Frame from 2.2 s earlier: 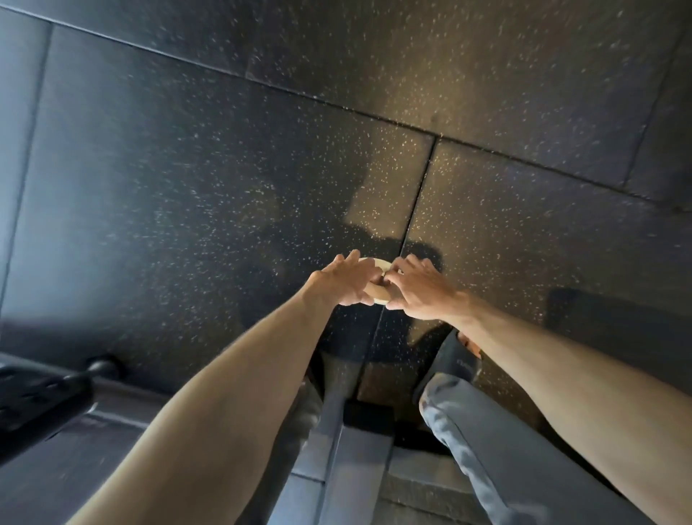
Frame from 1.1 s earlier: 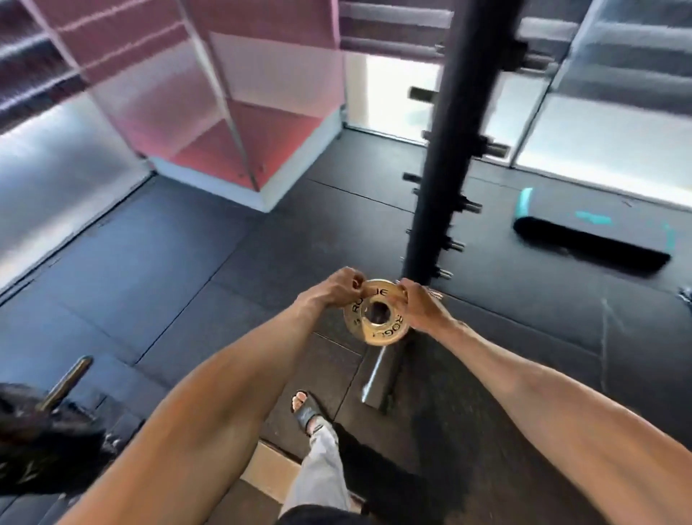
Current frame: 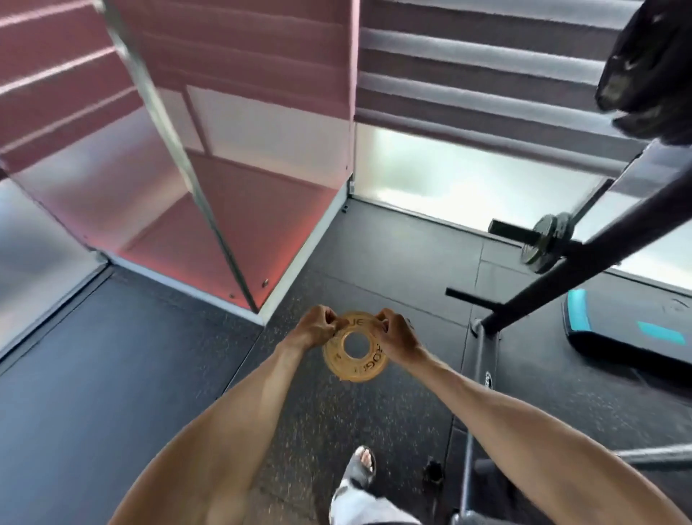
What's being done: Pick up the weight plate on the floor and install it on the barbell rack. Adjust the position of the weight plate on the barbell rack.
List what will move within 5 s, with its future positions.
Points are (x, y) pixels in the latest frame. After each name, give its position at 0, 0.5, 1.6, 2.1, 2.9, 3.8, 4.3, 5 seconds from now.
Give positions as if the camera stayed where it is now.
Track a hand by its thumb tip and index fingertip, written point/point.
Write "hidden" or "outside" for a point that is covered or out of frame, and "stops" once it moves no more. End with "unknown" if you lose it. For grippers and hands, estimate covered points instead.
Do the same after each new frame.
small tan Rogue plate: (356, 346) (426, 234) (492, 221) (519, 233) (557, 241) (551, 240) stops
small green plate: (540, 240) (540, 240) (540, 240) (540, 240) (563, 243) stops
black 2.5 kg Hammer Strength plate: (640, 67) (640, 67) (640, 67) (640, 67) (640, 67) (640, 67) (640, 67) (659, 56)
left hand: (352, 313)/(342, 320) (423, 216)/(420, 219) (489, 214)/(496, 206) (520, 225)/(509, 231) (554, 235)/(551, 241) (647, 96)/(645, 104) outside outside
right hand: (367, 314)/(377, 323) (438, 211)/(443, 225) (498, 219)/(505, 231) (521, 223)/(509, 241) (551, 232)/(552, 236) (602, 103)/(599, 117) outside outside

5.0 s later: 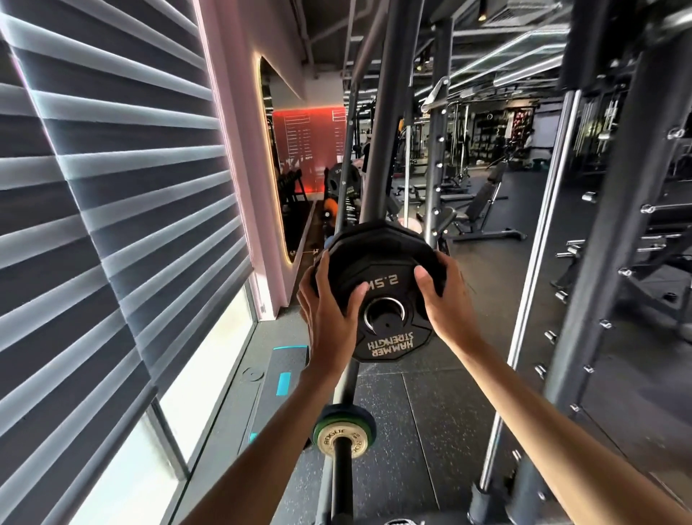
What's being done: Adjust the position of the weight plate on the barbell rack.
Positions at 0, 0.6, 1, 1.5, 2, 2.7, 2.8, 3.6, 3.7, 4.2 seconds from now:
left hand: (362, 283)/(326, 253) (351, 290)/(310, 266) (349, 290)/(312, 262) (348, 286)/(313, 261) (349, 282)/(318, 257) (350, 280)/(324, 256) (336, 266)/(319, 249) (169, 326)/(166, 333) (167, 344)/(163, 350) (197, 360)/(194, 365)
right hand: (416, 265)/(426, 257) (404, 262)/(429, 253) (405, 265)/(430, 260) (406, 262)/(429, 257) (406, 256)/(429, 240) (404, 256)/(427, 242) (392, 246)/(410, 231) (180, 315)/(193, 314) (181, 337)/(192, 335) (210, 365)/(218, 367)

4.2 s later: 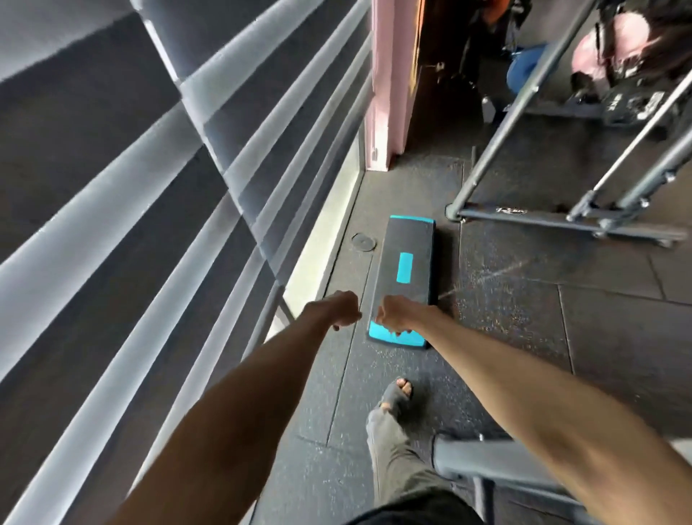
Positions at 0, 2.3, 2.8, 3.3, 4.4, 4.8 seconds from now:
small tan Rogue plate: hidden (531, 63) (531, 63) (531, 63) (534, 64) (540, 40)
small green plate: hidden (533, 63) (533, 63) (533, 63) (536, 65) (540, 42)
dark blue plate: hidden (535, 63) (535, 63) (535, 63) (538, 61) (543, 36)
left hand: (361, 306)/(352, 307) (514, 32)/(512, 27) (549, 41)/(547, 46) (539, 52)/(540, 58) (539, 60)/(539, 71) (549, 35)/(550, 43)
right hand: (378, 313)/(386, 312) (518, 35)/(514, 40) (526, 48)/(520, 56) (516, 55)/(511, 62) (532, 56)/(524, 69) (530, 42)/(524, 50)

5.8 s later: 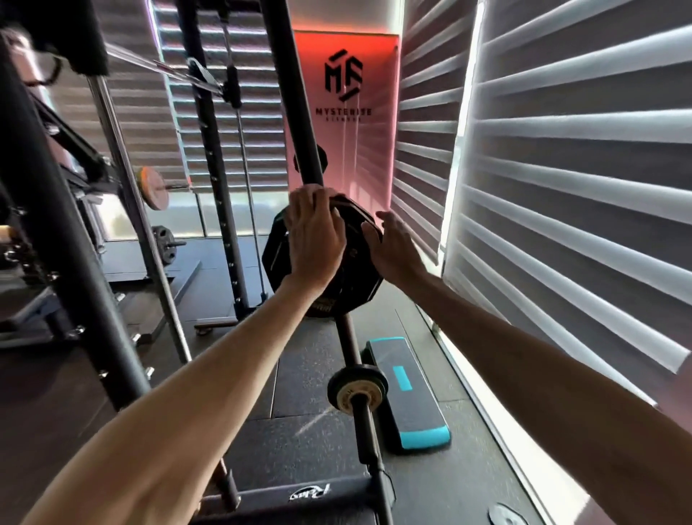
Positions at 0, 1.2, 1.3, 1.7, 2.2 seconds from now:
black 2.5 kg Hammer Strength plate: (330, 265) (327, 267) (328, 266) (326, 261) (329, 251)
left hand: (332, 211)/(328, 197) (324, 225)/(301, 205) (322, 226)/(303, 202) (322, 222)/(312, 199) (318, 215)/(310, 196)
right hand: (364, 226)/(377, 217) (357, 242)/(386, 220) (357, 242)/(383, 222) (357, 237)/(380, 220) (353, 230)/(373, 213)

